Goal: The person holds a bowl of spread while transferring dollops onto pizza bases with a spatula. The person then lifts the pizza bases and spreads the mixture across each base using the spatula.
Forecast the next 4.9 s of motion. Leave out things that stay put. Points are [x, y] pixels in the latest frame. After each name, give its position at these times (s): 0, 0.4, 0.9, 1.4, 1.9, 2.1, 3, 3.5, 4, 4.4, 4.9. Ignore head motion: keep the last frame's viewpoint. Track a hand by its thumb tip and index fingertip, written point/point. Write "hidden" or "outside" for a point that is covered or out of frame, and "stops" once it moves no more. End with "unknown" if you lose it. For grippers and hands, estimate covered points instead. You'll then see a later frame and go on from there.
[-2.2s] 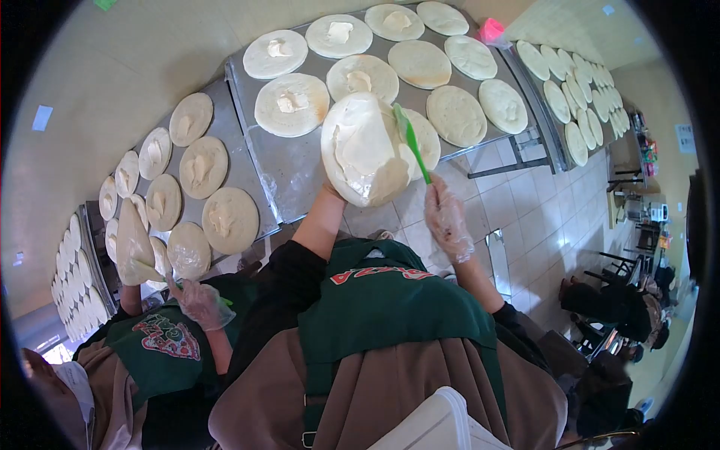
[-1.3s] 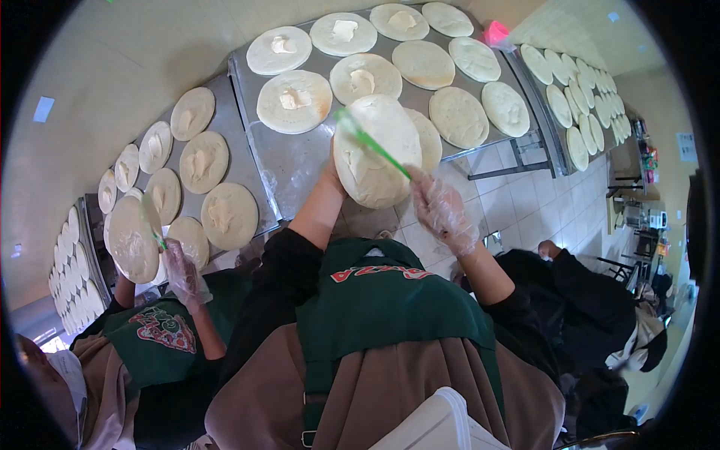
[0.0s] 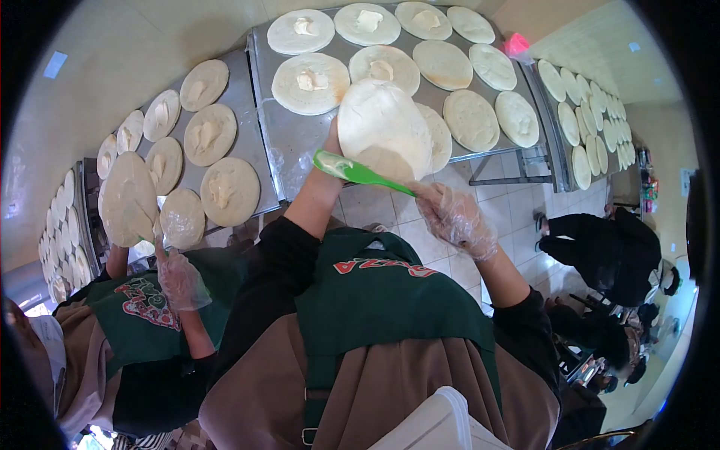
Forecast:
green spatula: [367, 175] [404, 128] [431, 121] [395, 178] [404, 162] [392, 184] [444, 135] [400, 178] [398, 128] [372, 138] [366, 153]
round pizza base: [385, 133] [396, 136] [394, 125] [382, 110] [375, 108] [362, 99] [348, 92] [345, 101] [368, 126] [368, 134] [342, 158]
left hand: [350, 103]/[380, 98] [351, 98]/[391, 92] [342, 91]/[386, 85] [331, 85]/[370, 75] [323, 83]/[359, 68] [309, 88]/[345, 68] [308, 104]/[339, 77] [315, 110]/[340, 91] [339, 129]/[359, 114] [337, 135]/[365, 118] [314, 149]/[339, 133]
right hand: [425, 199]/[415, 179] [443, 170]/[437, 154] [458, 172]/[456, 151] [445, 205]/[437, 184] [447, 199]/[442, 181] [443, 213]/[435, 194] [456, 187]/[456, 172] [437, 211]/[431, 197] [425, 178]/[421, 165] [402, 186]/[399, 171] [393, 197]/[382, 188]

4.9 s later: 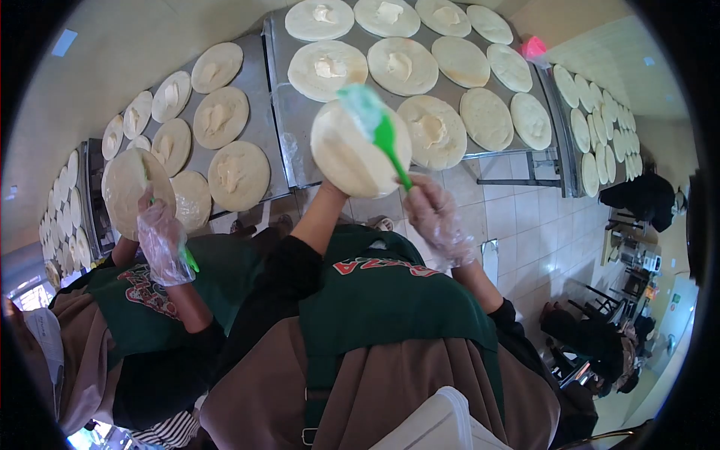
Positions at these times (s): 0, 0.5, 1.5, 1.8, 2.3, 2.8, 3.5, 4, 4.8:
green spatula: [388, 145] [480, 148] [484, 144] [473, 141] [434, 132] [402, 80] [374, 117] [421, 95] [421, 88]
round pizza base: [360, 148] [337, 148] stops
round pizza base with browned edge: [327, 71] [327, 71] [327, 71] [326, 53] [303, 39] [298, 37] [346, 49] [330, 44] [334, 45]
left hand: [331, 137]/[357, 123] [300, 144]/[319, 132] [278, 89]/[286, 96] [295, 68]/[303, 76] [297, 47]/[312, 40] [286, 66]/[312, 46] [313, 71]/[346, 54] [297, 65]/[338, 43] [301, 69]/[336, 45]
right hand: [412, 191]/[401, 182] [485, 177]/[468, 171] [487, 171]/[471, 168] [475, 170]/[459, 166] [436, 160]/[422, 157] [418, 123]/[420, 114] [404, 157]/[393, 152] [445, 138]/[445, 127] [438, 135]/[439, 124]

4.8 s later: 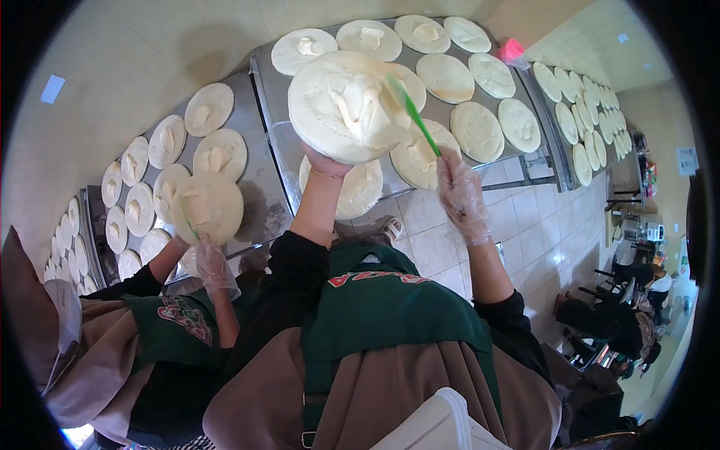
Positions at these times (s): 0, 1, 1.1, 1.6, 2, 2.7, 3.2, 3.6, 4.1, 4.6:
green spatula: [417, 120] [377, 138] [360, 150] [385, 124] [411, 107] [375, 115] [373, 134] [372, 130] [400, 135] [386, 143]
round pizza base with browned edge: [350, 107] [357, 109] [355, 108] [366, 108] [370, 110] [382, 117] [383, 125] [386, 130] [371, 125] [351, 117]
left hand: [301, 113]/[333, 85] [318, 108]/[344, 86] [322, 108]/[348, 86] [322, 104]/[356, 81] [317, 107]/[349, 85] [332, 102]/[362, 87] [331, 107]/[369, 90] [337, 112]/[373, 99] [324, 110]/[357, 91] [305, 108]/[335, 84]
right hand: [439, 164]/[438, 153] [409, 181]/[407, 171] [400, 191]/[395, 180] [412, 167]/[411, 157] [423, 158]/[422, 147] [413, 159]/[412, 145] [416, 174]/[416, 160] [421, 172]/[419, 156] [433, 177]/[431, 165] [420, 189]/[416, 176]

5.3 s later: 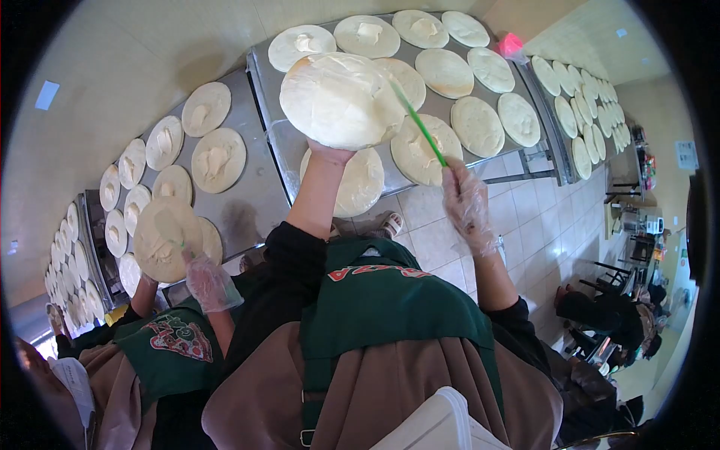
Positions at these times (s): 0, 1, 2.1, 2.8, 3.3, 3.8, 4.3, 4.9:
green spatula: [421, 126] [403, 147] [421, 142] [428, 106] [385, 110] [420, 107] [366, 171] [372, 168]
round pizza base with browned edge: [342, 101] hidden hidden hidden [370, 127] [369, 126] [377, 131] [371, 124]
right hand: [445, 175]/[442, 166] [430, 189]/[425, 178] [452, 185]/[450, 178] [448, 154]/[444, 145] [424, 151]/[420, 137] [442, 155]/[437, 143] [422, 191]/[413, 172] [422, 196]/[416, 176]

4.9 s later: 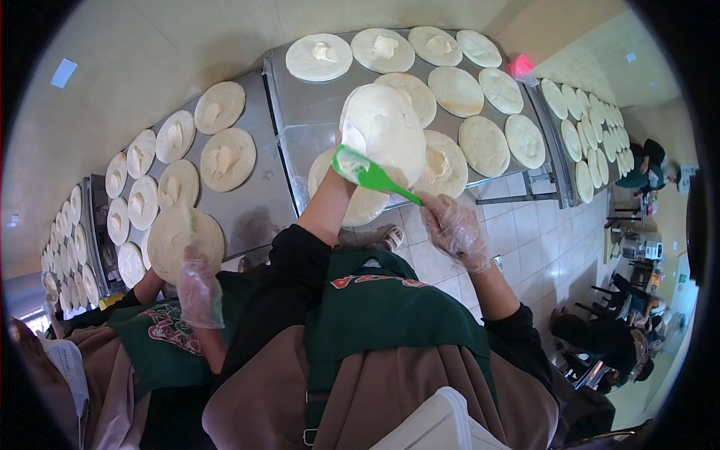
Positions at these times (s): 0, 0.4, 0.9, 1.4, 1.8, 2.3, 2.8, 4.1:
green spatula: [380, 180] [401, 135] [432, 142] [394, 155] [438, 129] [390, 169] [392, 166] [439, 168]
round pizza base with browned edge: [382, 137] [391, 140] [380, 126] [384, 131] [387, 136] [380, 130] [374, 125] [377, 116]
left hand: [346, 111]/[379, 104] [352, 108]/[389, 106] [334, 104]/[370, 92] [339, 113]/[369, 99] [343, 115]/[375, 101] unknown
right hand: [427, 210]/[422, 191] [443, 176]/[439, 160] [459, 189]/[456, 179] [433, 198]/[431, 188] [455, 179]/[454, 170] [432, 206]/[429, 194] [425, 206]/[423, 196] [458, 209]/[455, 202]

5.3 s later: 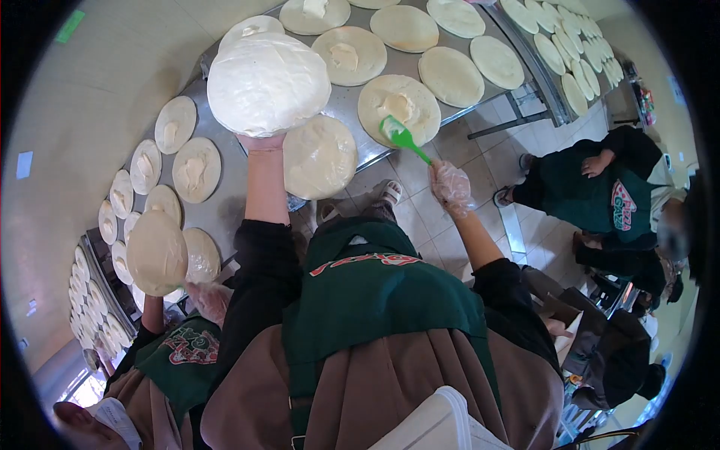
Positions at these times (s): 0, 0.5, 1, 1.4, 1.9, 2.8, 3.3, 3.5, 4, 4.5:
green spatula: [409, 143] [405, 160] [397, 98] [364, 110] [348, 113] [344, 92] [354, 66] [341, 89] [348, 91] [351, 114]
round pizza base with browned edge: hidden hidden [274, 72] [269, 72] [252, 66] [242, 65] [237, 65] [239, 62] [259, 57] [259, 62]
right hand: [432, 169]/[436, 165] [429, 185]/[429, 180] [423, 142]/[421, 133] [402, 148]/[400, 139] [363, 162]/[357, 154] [386, 132]/[382, 120] [396, 113]/[395, 103] [394, 125]/[391, 114] [395, 130]/[394, 119] [388, 153]/[382, 143]

